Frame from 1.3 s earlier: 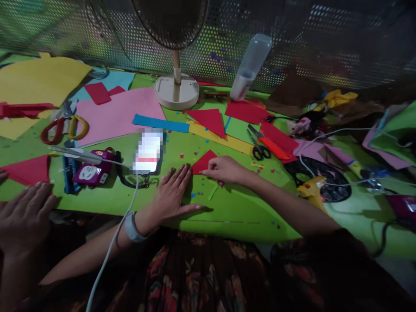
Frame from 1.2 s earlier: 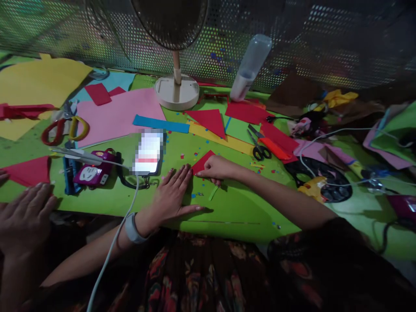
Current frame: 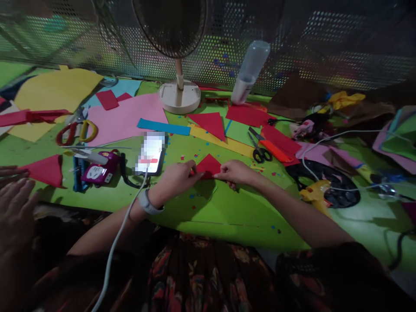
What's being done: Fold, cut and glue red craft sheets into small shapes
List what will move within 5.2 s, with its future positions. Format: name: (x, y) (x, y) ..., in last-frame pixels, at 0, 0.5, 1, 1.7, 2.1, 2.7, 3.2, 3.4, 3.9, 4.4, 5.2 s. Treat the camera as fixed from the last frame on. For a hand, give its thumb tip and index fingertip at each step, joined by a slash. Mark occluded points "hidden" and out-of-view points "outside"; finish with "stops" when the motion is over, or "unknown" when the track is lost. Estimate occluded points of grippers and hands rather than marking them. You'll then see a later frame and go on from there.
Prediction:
folded red triangular craft sheet: (209, 167) (209, 169) (209, 168) (215, 160) (215, 157) (217, 161) (212, 164) (211, 164) (211, 165) (210, 165) (209, 169)
left hand: (203, 173)/(193, 175) (205, 177)/(190, 185) (189, 180)/(173, 187) (204, 156)/(204, 164) (197, 152)/(197, 153) (200, 155)/(199, 156) (198, 154)/(197, 156) (197, 153)/(197, 155) (198, 154)/(196, 158) stops
right hand: (211, 177)/(224, 180) (211, 177)/(224, 181) (212, 177)/(223, 180) (214, 167)/(221, 170) (215, 170)/(220, 170) (211, 170)/(214, 172) (209, 171)/(212, 171) (209, 172)/(212, 172) (209, 170)/(214, 171) (209, 171)/(212, 173) (206, 178)/(209, 175)

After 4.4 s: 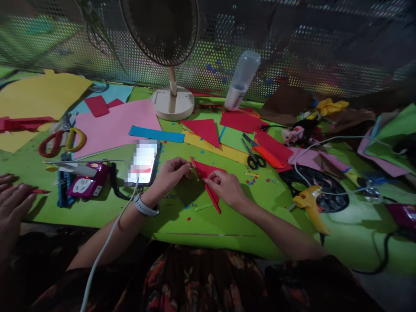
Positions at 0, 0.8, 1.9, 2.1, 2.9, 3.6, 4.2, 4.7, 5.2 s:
folded red triangular craft sheet: (206, 174) (205, 178) (205, 179) (205, 179) (204, 175) (208, 179) (209, 179) (209, 179) (199, 163)
left hand: (192, 164)/(191, 167) (192, 165)/(191, 168) (200, 172)/(197, 178) (200, 174)/(199, 179) (202, 172)/(205, 176) (203, 176)/(210, 177) (204, 175)/(210, 178) (206, 177)/(212, 182) (190, 163)/(196, 163)
right hand: (205, 180)/(208, 182) (202, 187)/(205, 183) (207, 198)/(192, 195) (206, 198)/(192, 195) (207, 191)/(199, 192) (205, 182)/(206, 176) (204, 183)/(205, 171) (204, 182)/(205, 166) (222, 164)/(231, 145)

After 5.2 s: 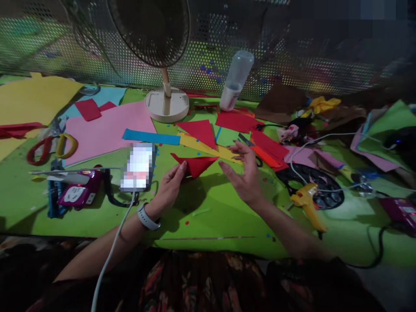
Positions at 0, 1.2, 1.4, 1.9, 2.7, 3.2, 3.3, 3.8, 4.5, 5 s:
left hand: (186, 166)/(193, 165) (199, 177)/(199, 168) (200, 177)/(201, 169) (199, 176)/(201, 171) (198, 173)/(198, 169) (196, 174)/(197, 169) (197, 174)/(198, 170) (203, 182)/(200, 170) (201, 181)/(197, 165) (193, 175)/(189, 158)
right hand: (219, 166)/(227, 147) (209, 171)/(209, 169) (208, 172)/(209, 170) (210, 169)/(209, 171) (201, 176)/(203, 178) (216, 165)/(215, 170) (210, 169)/(212, 174) (206, 174)/(209, 179) (220, 162)/(221, 168) (216, 166)/(218, 171)

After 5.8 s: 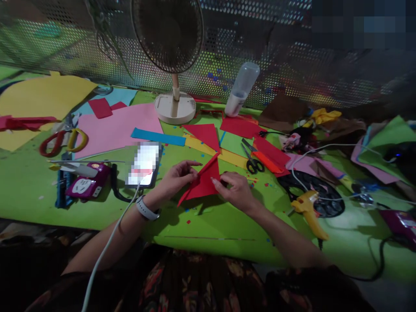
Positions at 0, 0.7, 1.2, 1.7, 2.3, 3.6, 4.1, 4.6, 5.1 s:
folded red triangular craft sheet: (205, 182) (200, 175) (198, 166) (190, 159) (194, 162) stops
black-handled scissors: (252, 161) (252, 161) (253, 159) (222, 185) (217, 194) (216, 193) stops
left hand: (197, 173)/(199, 165) (194, 171)/(195, 173) (191, 165)/(192, 167) (185, 159)/(187, 161) (188, 161)/(188, 165) (191, 164)/(192, 167) (190, 163)/(190, 168) stops
right hand: (214, 181)/(217, 186) (236, 166)/(235, 168) (255, 171)/(259, 171) (227, 192)/(229, 194) (218, 201)/(220, 201) (215, 200)/(219, 206) (215, 198)/(222, 203) stops

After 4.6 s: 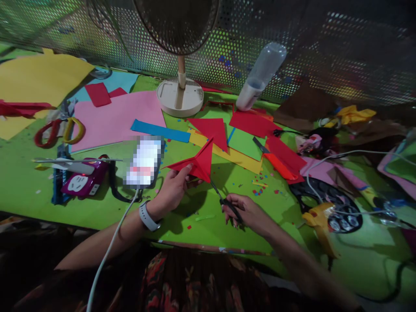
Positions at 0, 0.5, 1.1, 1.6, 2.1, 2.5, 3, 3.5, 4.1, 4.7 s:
folded red triangular craft sheet: (200, 164) (200, 163) (201, 164) (201, 164) (201, 164) (202, 164) (203, 165) (203, 165) (206, 167) (209, 169)

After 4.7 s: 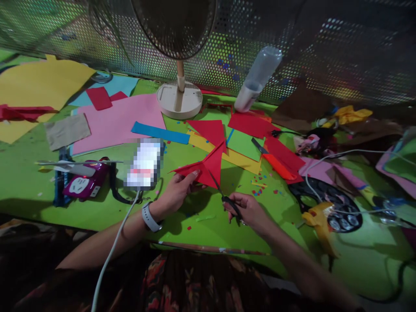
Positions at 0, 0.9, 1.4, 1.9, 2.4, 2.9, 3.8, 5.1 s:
black-handled scissors: (225, 198) (225, 197) (224, 196) (224, 196) (225, 196) (225, 196) (225, 195) (235, 199)
left hand: (198, 170)/(200, 176) (201, 173)/(203, 177) (203, 176)/(205, 181) (203, 176)/(204, 181) (203, 177)/(205, 182) (202, 176)/(204, 181) (203, 176)/(204, 180) (198, 170)/(197, 171)
right hand: (220, 205)/(227, 209) (221, 205)/(229, 208) (220, 204)/(228, 208) (221, 204)/(229, 209) (221, 203)/(228, 208) (221, 204)/(228, 208) (221, 204)/(228, 208) (233, 205)/(238, 206)

